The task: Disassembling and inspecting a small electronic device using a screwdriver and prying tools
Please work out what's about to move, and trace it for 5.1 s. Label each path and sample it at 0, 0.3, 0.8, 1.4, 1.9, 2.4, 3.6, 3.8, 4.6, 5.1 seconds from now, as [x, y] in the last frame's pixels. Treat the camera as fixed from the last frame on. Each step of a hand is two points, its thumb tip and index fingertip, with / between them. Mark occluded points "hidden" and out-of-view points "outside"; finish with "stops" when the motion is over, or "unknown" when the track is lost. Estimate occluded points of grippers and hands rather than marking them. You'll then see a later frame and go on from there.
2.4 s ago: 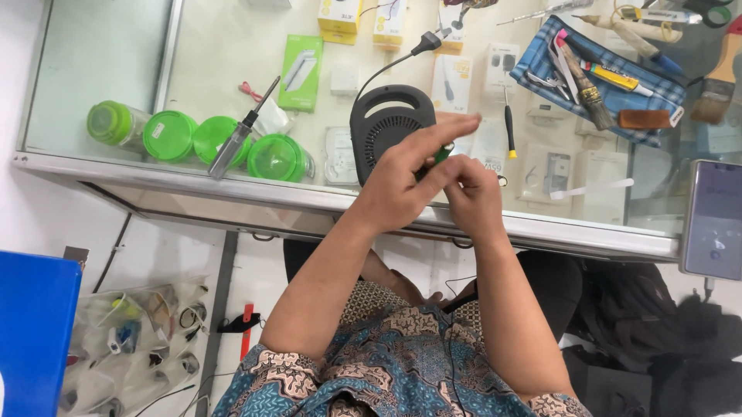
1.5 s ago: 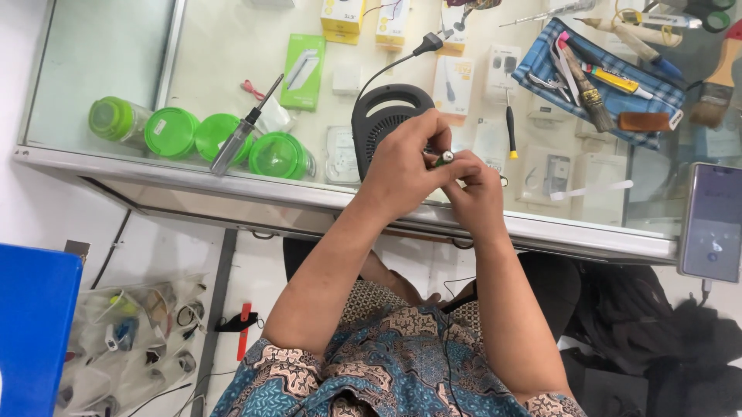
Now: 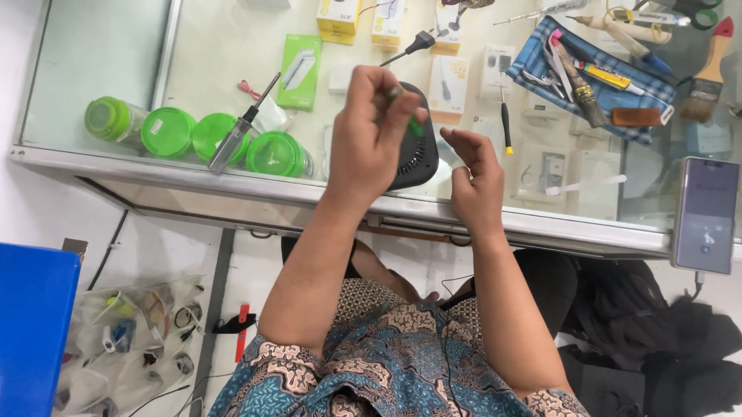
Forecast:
black vented device with handle and power cord: [402, 141] [395, 134] [391, 129] [405, 128] [407, 129] [442, 160] [366, 133] [379, 138] [365, 144] [359, 145]
green-handled screwdriver: [410, 119] hidden hidden hidden hidden hidden hidden [352, 93] [452, 122] hidden
left hand: [413, 97]/[400, 98] [387, 162]/[373, 155] [427, 177]/[357, 126] [430, 172]/[381, 119] [416, 169]/[383, 123] [442, 227]/[418, 145] [350, 128]/[356, 146] [340, 68]/[363, 90] [450, 121]/[480, 92] [422, 121]/[434, 121]
right hand: [465, 176]/[454, 138] [458, 171]/[445, 131] [446, 179]/[448, 135] [414, 188]/[435, 163] [417, 191]/[436, 153] [447, 190]/[458, 111] [405, 176]/[415, 130] [399, 190]/[400, 164] [402, 193]/[416, 176] [424, 143]/[426, 142]

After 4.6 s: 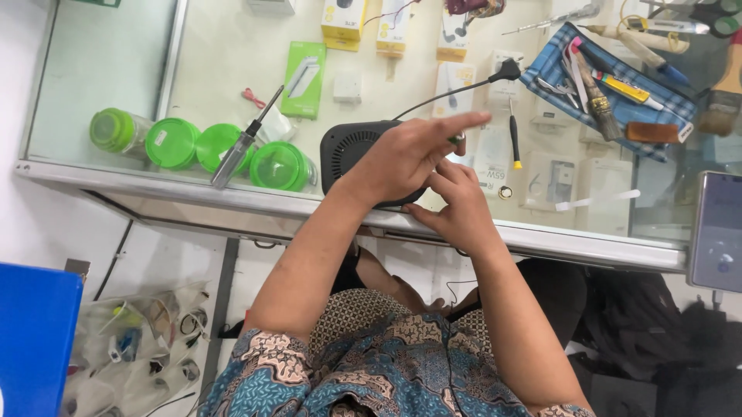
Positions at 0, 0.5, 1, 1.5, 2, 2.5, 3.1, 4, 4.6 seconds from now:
black vented device with handle and power cord: [365, 158] [359, 159] [382, 204] [384, 204] [387, 203] [386, 202] [375, 184] [365, 163] [365, 163]
left hand: [452, 140]/[483, 111] [422, 138]/[435, 138] [431, 134]/[414, 155] [418, 133]/[426, 148] [437, 136]/[436, 138] [419, 135]/[419, 148] [446, 130]/[476, 116] [450, 138]/[448, 136] [442, 127]/[469, 116]
right hand: [404, 207]/[418, 190] [426, 156]/[428, 155] [427, 162]/[421, 173] [428, 165]/[426, 179] [429, 163]/[425, 177] [427, 161]/[422, 171] [423, 155]/[421, 152] [430, 139]/[440, 131] [434, 143]/[442, 159]

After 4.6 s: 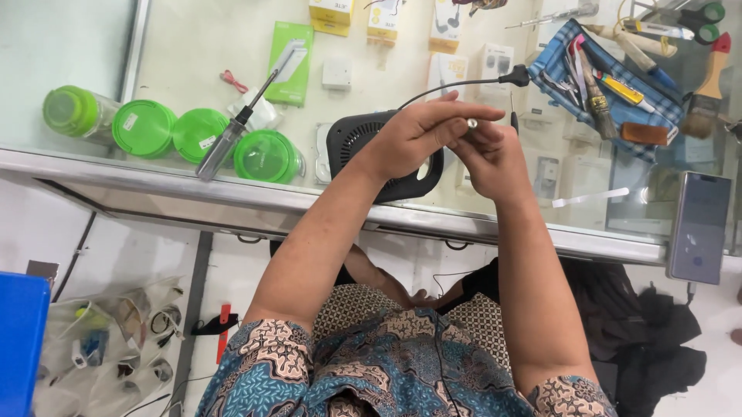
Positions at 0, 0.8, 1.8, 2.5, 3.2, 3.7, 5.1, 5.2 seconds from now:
black vented device with handle and power cord: [380, 155] [380, 155] [395, 167] [392, 185] [391, 171] [393, 172] [414, 187] [428, 184]
green-handled screwdriver: [470, 126] [458, 123] [464, 155] hidden hidden hidden hidden [475, 92]
left hand: [470, 122]/[497, 111] [473, 132]/[452, 121] [487, 139]/[489, 131] [446, 133]/[443, 148] [436, 127]/[427, 129] [456, 111]/[453, 127] [470, 114]/[470, 101] [481, 96]/[469, 90]
right hand: [447, 138]/[454, 155] [449, 126]/[458, 151] [426, 146]/[438, 138] [438, 152]/[437, 157] [440, 145]/[440, 148] [442, 143]/[436, 144] [441, 143]/[454, 143] [454, 134]/[447, 124]

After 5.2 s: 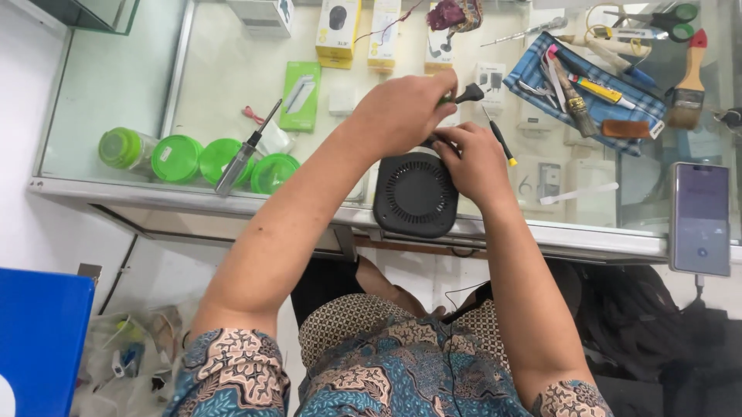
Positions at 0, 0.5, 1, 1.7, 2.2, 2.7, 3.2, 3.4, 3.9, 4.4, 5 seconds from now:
black vented device with handle and power cord: [416, 189] [453, 187] [471, 180] stops
left hand: [450, 105]/[439, 101] [447, 105]/[434, 108] [424, 125]/[422, 136] [431, 125]/[428, 127] [413, 122]/[411, 139] [413, 127]/[427, 123] [459, 121]/[420, 120] [460, 125]/[426, 110] [440, 117]/[420, 125] [420, 123]/[428, 129] [433, 131]/[434, 134]
right hand: [438, 142]/[432, 135] [447, 138]/[433, 145] [421, 150]/[423, 147] [428, 151]/[428, 158] [423, 145]/[422, 159] [428, 145]/[422, 154] [419, 149]/[421, 154] [428, 145]/[422, 147] [423, 148]/[430, 158] [436, 142]/[438, 158] [441, 154]/[447, 167]

